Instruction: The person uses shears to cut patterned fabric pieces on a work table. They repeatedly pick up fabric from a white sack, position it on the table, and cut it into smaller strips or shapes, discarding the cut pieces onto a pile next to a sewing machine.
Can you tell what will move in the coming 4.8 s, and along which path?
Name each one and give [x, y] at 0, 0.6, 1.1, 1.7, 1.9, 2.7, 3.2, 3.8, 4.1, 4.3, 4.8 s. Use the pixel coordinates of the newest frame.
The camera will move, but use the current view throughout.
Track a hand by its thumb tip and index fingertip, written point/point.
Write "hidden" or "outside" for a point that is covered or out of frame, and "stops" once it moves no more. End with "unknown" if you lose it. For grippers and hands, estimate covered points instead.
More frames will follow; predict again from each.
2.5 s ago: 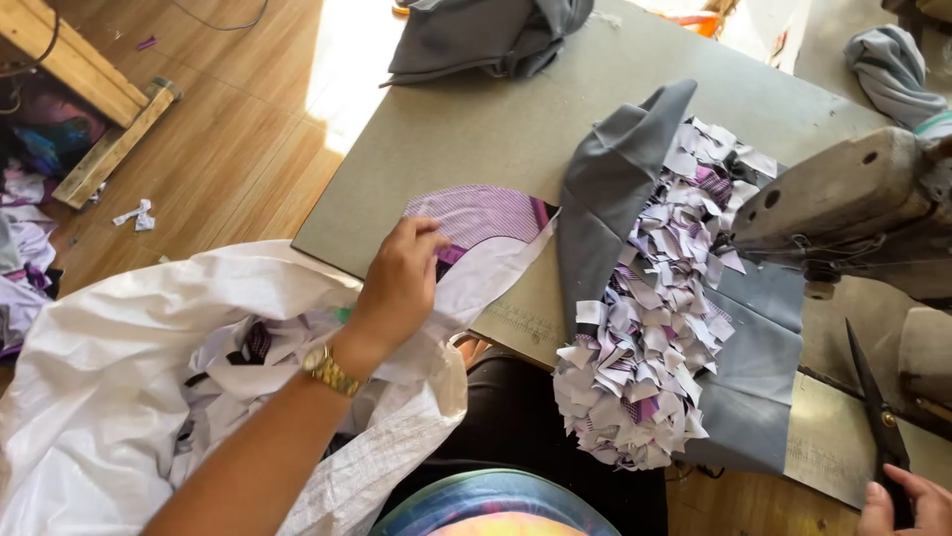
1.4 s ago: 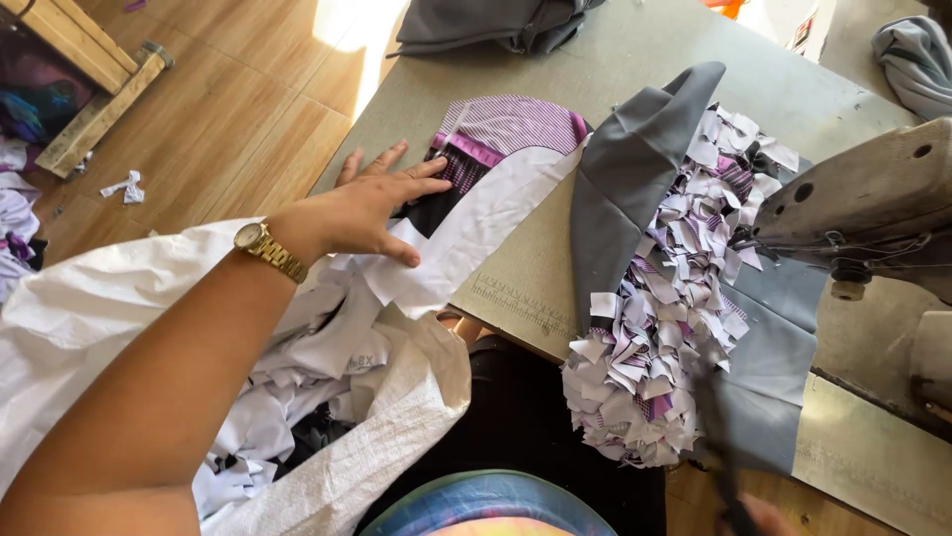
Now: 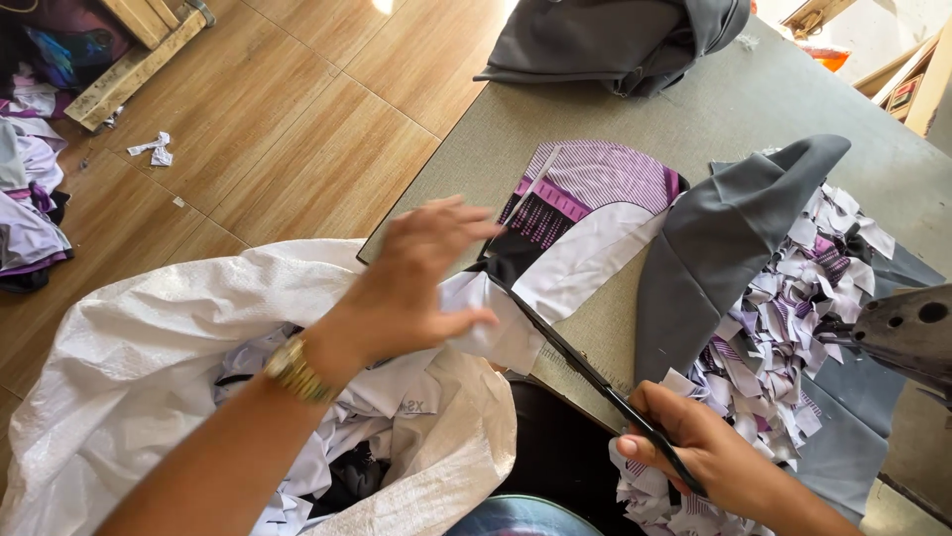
black shears: [602, 387] [578, 368] [582, 366] [699, 351] [693, 352] [684, 353] [672, 352] [626, 377] [622, 382] [618, 381] [655, 390]
purple, white and black patterned fabric piece: [583, 220] [577, 232] [578, 236] [626, 247] [549, 254] [520, 236] [495, 192] [500, 235] [492, 232] [466, 228] [480, 228]
pale fabric piece with purple and black edges: hidden hidden hidden hidden hidden hidden hidden hidden hidden [525, 215] [548, 222]
white fabric offcut: [498, 331] [480, 328] [426, 401] hidden hidden hidden hidden hidden hidden hidden hidden
left hand: [481, 319]/[492, 242] [483, 345]/[513, 333] [385, 403]/[408, 399] [555, 344]/[560, 298] [480, 311]/[468, 300] [439, 246]/[435, 237] [494, 218]/[516, 190] [525, 275]/[533, 225] [508, 296]/[498, 222] [474, 295]/[451, 216] [540, 315]/[537, 248]
right hand: [618, 442]/[658, 443] [598, 420]/[627, 421] [603, 423]/[638, 424] [734, 380]/[681, 403] [738, 379]/[674, 399] [715, 383]/[663, 398] [701, 381]/[653, 398] [652, 424]/[635, 439] [636, 420]/[635, 443] [637, 424]/[635, 445] [657, 432]/[660, 448]

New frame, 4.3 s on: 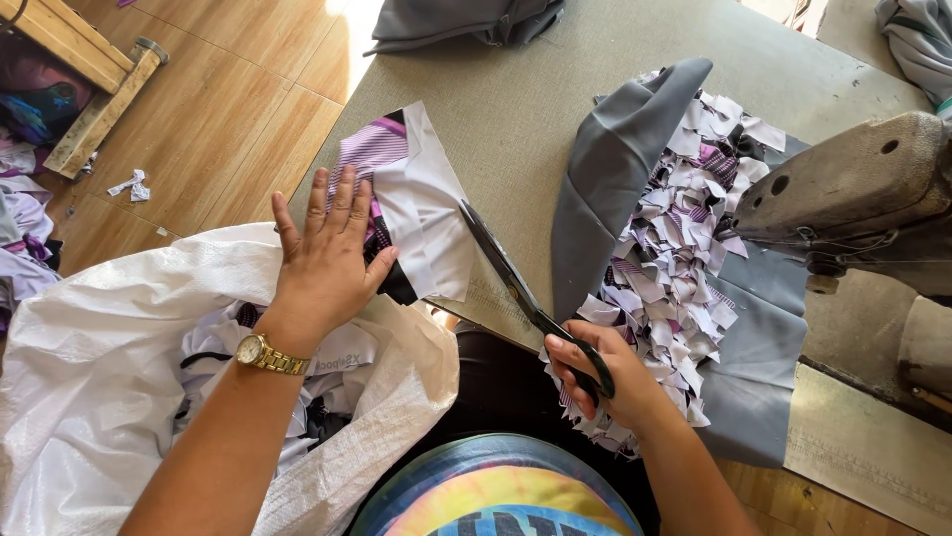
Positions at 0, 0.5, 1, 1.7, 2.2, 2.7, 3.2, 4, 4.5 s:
black shears: [531, 305] [560, 305] [602, 264] [552, 289] [598, 224] [571, 284] [531, 301] [571, 247] [591, 234]
purple, white and black patterned fabric piece: [384, 194] [390, 189] [466, 203] [290, 180] [310, 190] [448, 225] [410, 227] [437, 334] [405, 301]
pale fabric piece with purple and black edges: [431, 171] [449, 173] [516, 181] [499, 209] [547, 141] [546, 138] [546, 138] [554, 136] [575, 127]
left hand: [397, 251]/[364, 184] [458, 260]/[441, 198] [518, 298]/[521, 293] [241, 90]/[241, 116] [309, 82]/[310, 101] [435, 235]/[449, 222] [390, 243]/[387, 246] [440, 316]/[438, 293] [406, 277]/[406, 279]
right hand: [549, 339]/[555, 360] [561, 340]/[574, 358] [594, 314]/[608, 322] [546, 338]/[575, 344] [586, 262]/[621, 277] [577, 329]/[589, 338] [548, 352]/[566, 355] [576, 292]/[591, 299] [596, 264]/[604, 282]

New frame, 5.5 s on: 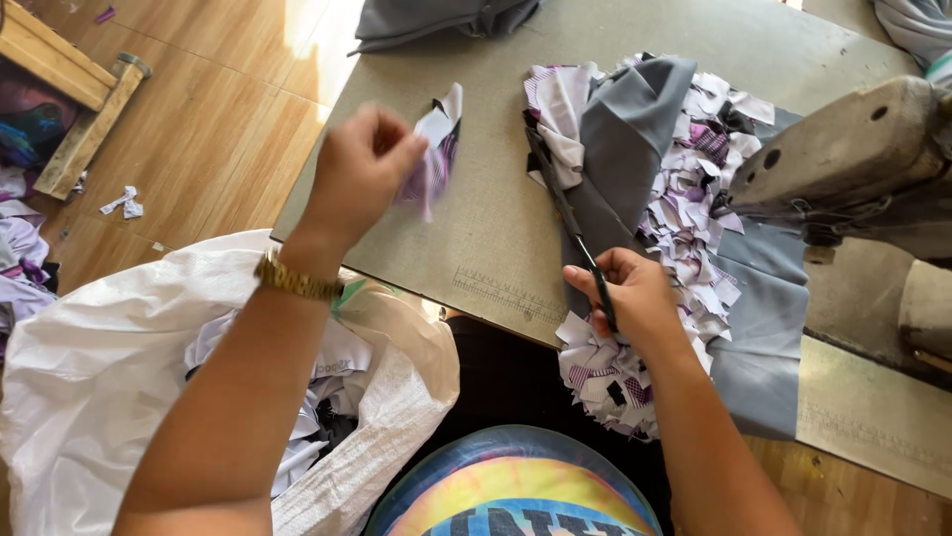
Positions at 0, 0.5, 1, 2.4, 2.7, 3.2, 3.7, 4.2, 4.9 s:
black shears: [573, 226] [581, 226] [575, 229] [492, 256] [493, 247] [488, 231] [536, 307] [495, 286] [475, 257]
purple, white and black patterned fabric piece: [431, 149] [468, 126] [418, 181] [394, 214] [390, 212] [385, 220] stops
small pointed white fabric scrap: hidden hidden hidden hidden hidden [438, 168] [468, 219] stops
left hand: [424, 138]/[407, 142] [418, 117]/[432, 87] [419, 206]/[420, 166] [390, 248]/[403, 201] [389, 250]/[402, 204] [389, 249]/[404, 205] [399, 250]/[375, 180] [402, 256]/[374, 184] [403, 258]/[375, 184]
right hand: [568, 269]/[600, 280] [576, 265]/[605, 278] [575, 286]/[587, 290] [499, 297]/[538, 314] [497, 294]/[522, 305] [498, 272]/[524, 287] [553, 347]/[576, 369] [501, 329]/[524, 344] [477, 302]/[504, 313]

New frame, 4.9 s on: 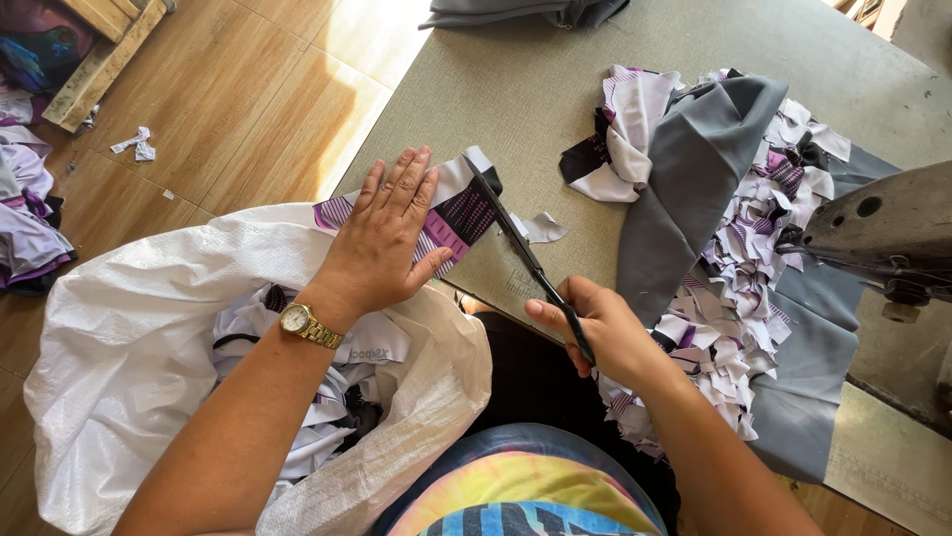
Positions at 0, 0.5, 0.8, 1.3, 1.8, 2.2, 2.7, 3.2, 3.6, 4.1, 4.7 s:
black shears: [531, 264] [561, 249] [543, 246] [566, 221] [554, 260] [577, 228] [649, 340] [605, 358] [558, 339] [551, 329] [530, 295]
purple, white and black patterned fabric piece: [434, 213] [429, 217] [438, 220] [438, 212] [435, 218] [439, 208] [395, 219] [436, 221] [436, 229] stops
small pointed white fabric scrap: [540, 228] [540, 228] [540, 228] [540, 228] [540, 228] [540, 228] [536, 180] [508, 118] stops
black and white fabric strip: [485, 171] [485, 171] [485, 171] [510, 133] [532, 125] stops
left hand: [454, 254]/[435, 173] [449, 255]/[434, 175] [448, 263]/[452, 181] [449, 259]/[449, 181] [452, 261]/[453, 181] [458, 253]/[447, 176] [541, 188]/[514, 142] [453, 209]/[418, 163] [462, 255]/[409, 187] stops
right hand: [529, 311]/[553, 325] [562, 279]/[582, 310] [545, 277]/[572, 298] [563, 251]/[585, 277] [567, 297]/[588, 312] [579, 269]/[612, 293] [659, 381]/[670, 403] [616, 395]/[629, 422] [562, 381]/[595, 396] [554, 373]/[586, 389] [531, 335]/[555, 348]

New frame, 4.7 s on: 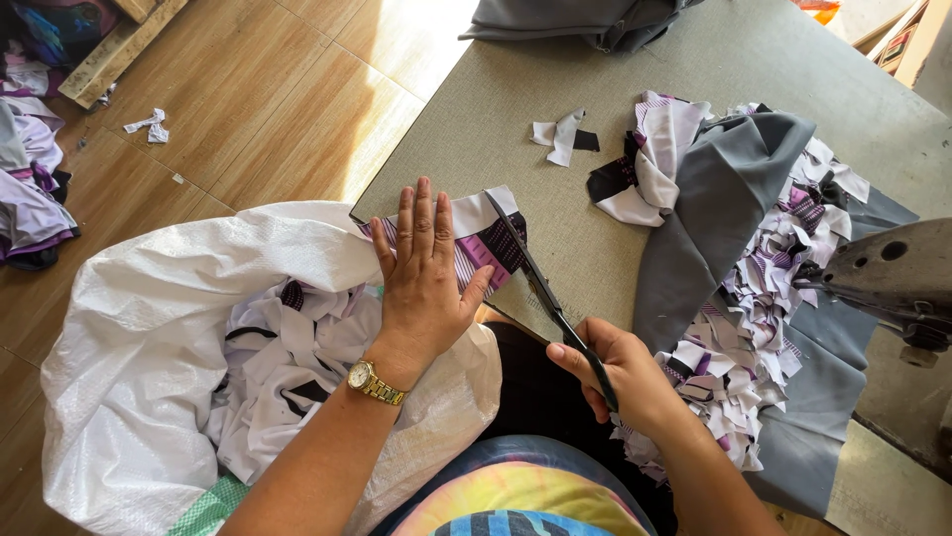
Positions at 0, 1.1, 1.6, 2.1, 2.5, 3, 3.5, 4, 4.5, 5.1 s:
black shears: [553, 310] [580, 374] [585, 379] [556, 349] [539, 328] [527, 301] [594, 367] [558, 355] [551, 351] [522, 316]
white fabric strip with dark tip: [509, 220] [532, 233] [576, 217] stops
dark dotted fabric strip with white end: hidden hidden hidden hidden hidden [499, 222] [542, 235] [556, 239] stops
left hand: [493, 267]/[445, 195] [471, 270]/[436, 200] [471, 270]/[436, 201] [473, 273]/[437, 203] [473, 272]/[437, 203] [472, 273]/[439, 203] [477, 256]/[437, 188] [476, 274]/[434, 197] [485, 276]/[434, 198] [486, 279]/[433, 196]
right hand: [552, 351]/[574, 364] [585, 422]/[608, 430] [595, 435]/[620, 449] [557, 402]/[590, 415] [537, 377]/[569, 393] [527, 344]/[546, 361] [601, 419]/[616, 432] [564, 413]/[587, 423] [553, 406]/[586, 419] [517, 363]/[552, 381]

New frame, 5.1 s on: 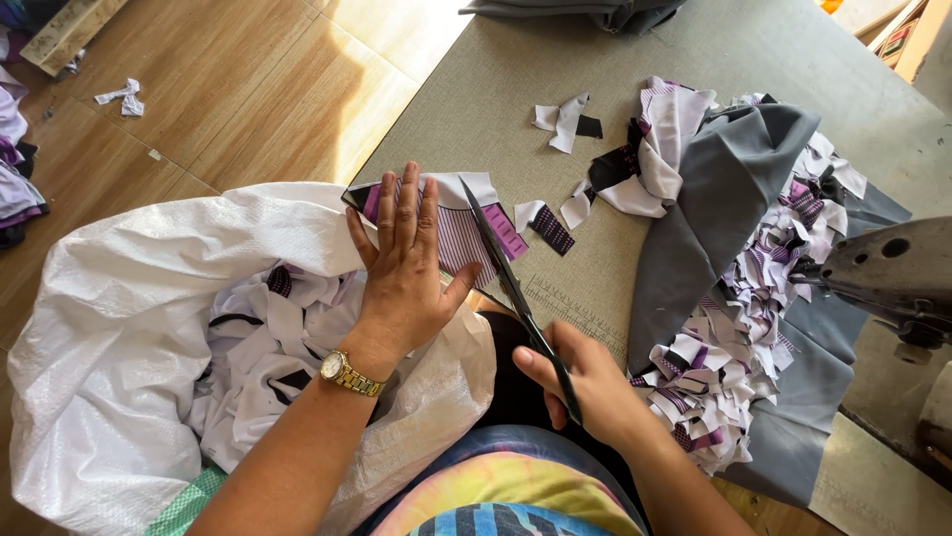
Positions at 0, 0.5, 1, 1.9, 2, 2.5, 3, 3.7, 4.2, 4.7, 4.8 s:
black shears: [521, 305] [555, 280] [581, 380] [537, 339] [529, 324] [518, 301] [517, 275] [556, 385] [512, 326] [508, 301] [506, 298]
purple, white and black patterned fabric piece: [443, 223] [447, 219] [444, 213] [441, 220] [439, 218] [438, 226] [439, 224] [437, 206] stops
magenta and white fabric strip: [500, 223] [529, 215] stops
left hand: [484, 266]/[431, 179] [493, 254]/[441, 176] [452, 239]/[407, 186] [462, 253]/[413, 195] [463, 253]/[413, 195] [465, 263]/[419, 199] [466, 263]/[416, 197] [441, 266]/[428, 217] [440, 278]/[442, 242] [443, 289]/[446, 254] [442, 292]/[447, 253]
right hand: [515, 353]/[550, 372] [557, 331]/[570, 350] [587, 434]/[601, 439] [536, 388]/[567, 402] [528, 380]/[560, 394] [513, 350]/[545, 366] [516, 330]/[541, 343] [570, 446]/[586, 445] [511, 378]/[541, 388] [507, 355]/[540, 369] [506, 353]/[541, 366]

